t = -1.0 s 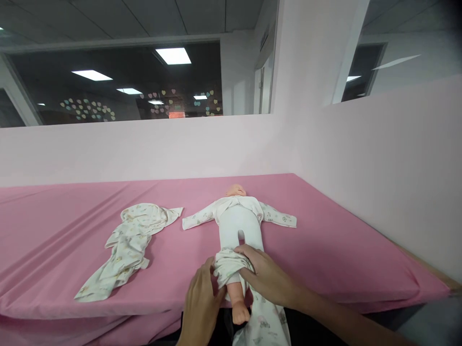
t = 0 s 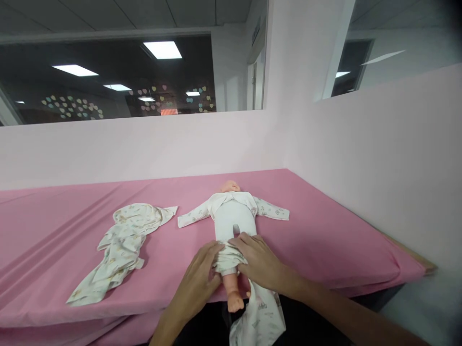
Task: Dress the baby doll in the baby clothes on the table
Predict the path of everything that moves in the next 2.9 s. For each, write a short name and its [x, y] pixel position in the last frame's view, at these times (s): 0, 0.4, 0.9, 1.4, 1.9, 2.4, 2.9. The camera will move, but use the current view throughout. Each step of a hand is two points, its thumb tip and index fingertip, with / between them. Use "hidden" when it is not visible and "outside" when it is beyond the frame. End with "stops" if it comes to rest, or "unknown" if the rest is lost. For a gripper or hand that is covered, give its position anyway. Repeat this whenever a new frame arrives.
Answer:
white patterned baby pants: [249, 284] [252, 283] [257, 291] [260, 288] [253, 256] [253, 247] [250, 247]
right hand: [246, 262]/[230, 249] [246, 262]/[239, 252] [275, 295]/[274, 291] [279, 287]/[280, 299] [281, 297]/[274, 300] [283, 226]/[277, 220] [251, 228]/[249, 225]

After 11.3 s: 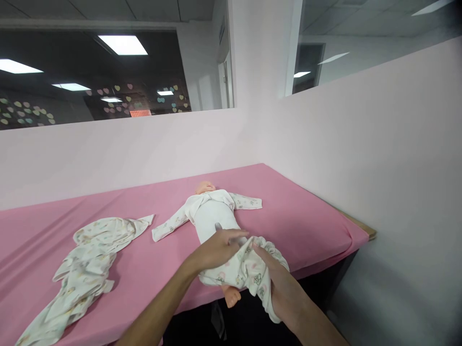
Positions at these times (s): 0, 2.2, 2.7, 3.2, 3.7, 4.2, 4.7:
white patterned baby pants: [249, 266] [247, 267] [248, 264] [240, 251] [235, 261] [231, 268] [228, 261]
left hand: [244, 245]/[254, 237] [245, 254]/[245, 263] [241, 256]/[251, 258] [234, 248]/[243, 243] [225, 266]/[224, 263] [206, 264]/[203, 271] [205, 237]/[203, 245]
right hand: [254, 242]/[245, 244] [247, 262]/[258, 276] [256, 266]/[248, 271] [257, 264]/[249, 252] [265, 241]/[262, 245] [253, 246]/[243, 247] [258, 250]/[253, 254]

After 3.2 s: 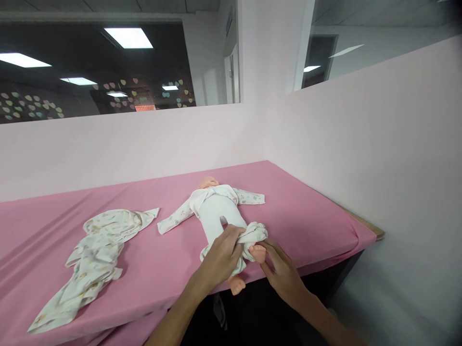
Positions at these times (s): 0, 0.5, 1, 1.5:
white patterned baby pants: [244, 245] [240, 254] [235, 261] [232, 254]
left hand: [239, 242]/[248, 237] [230, 259]/[228, 256] [211, 256]/[208, 263] [210, 230]/[208, 238]
right hand: [261, 258]/[253, 247] [269, 237]/[266, 240] [257, 240]/[247, 241] [262, 244]/[257, 248]

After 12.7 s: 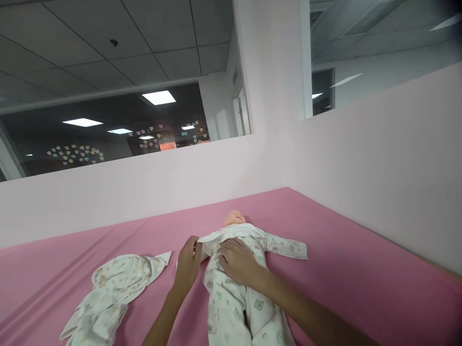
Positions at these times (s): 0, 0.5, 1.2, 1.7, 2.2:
white long-sleeved baby shirt: [237, 235] [237, 242] [237, 246] stops
left hand: [200, 242]/[201, 249] [204, 290]/[207, 295] [203, 287]/[204, 298] [206, 277]/[208, 279] [230, 276]/[227, 285]
right hand: [221, 255]/[220, 260] [225, 263]/[223, 265] [268, 244]/[271, 254] [275, 276]/[274, 279] [250, 263]/[249, 261]

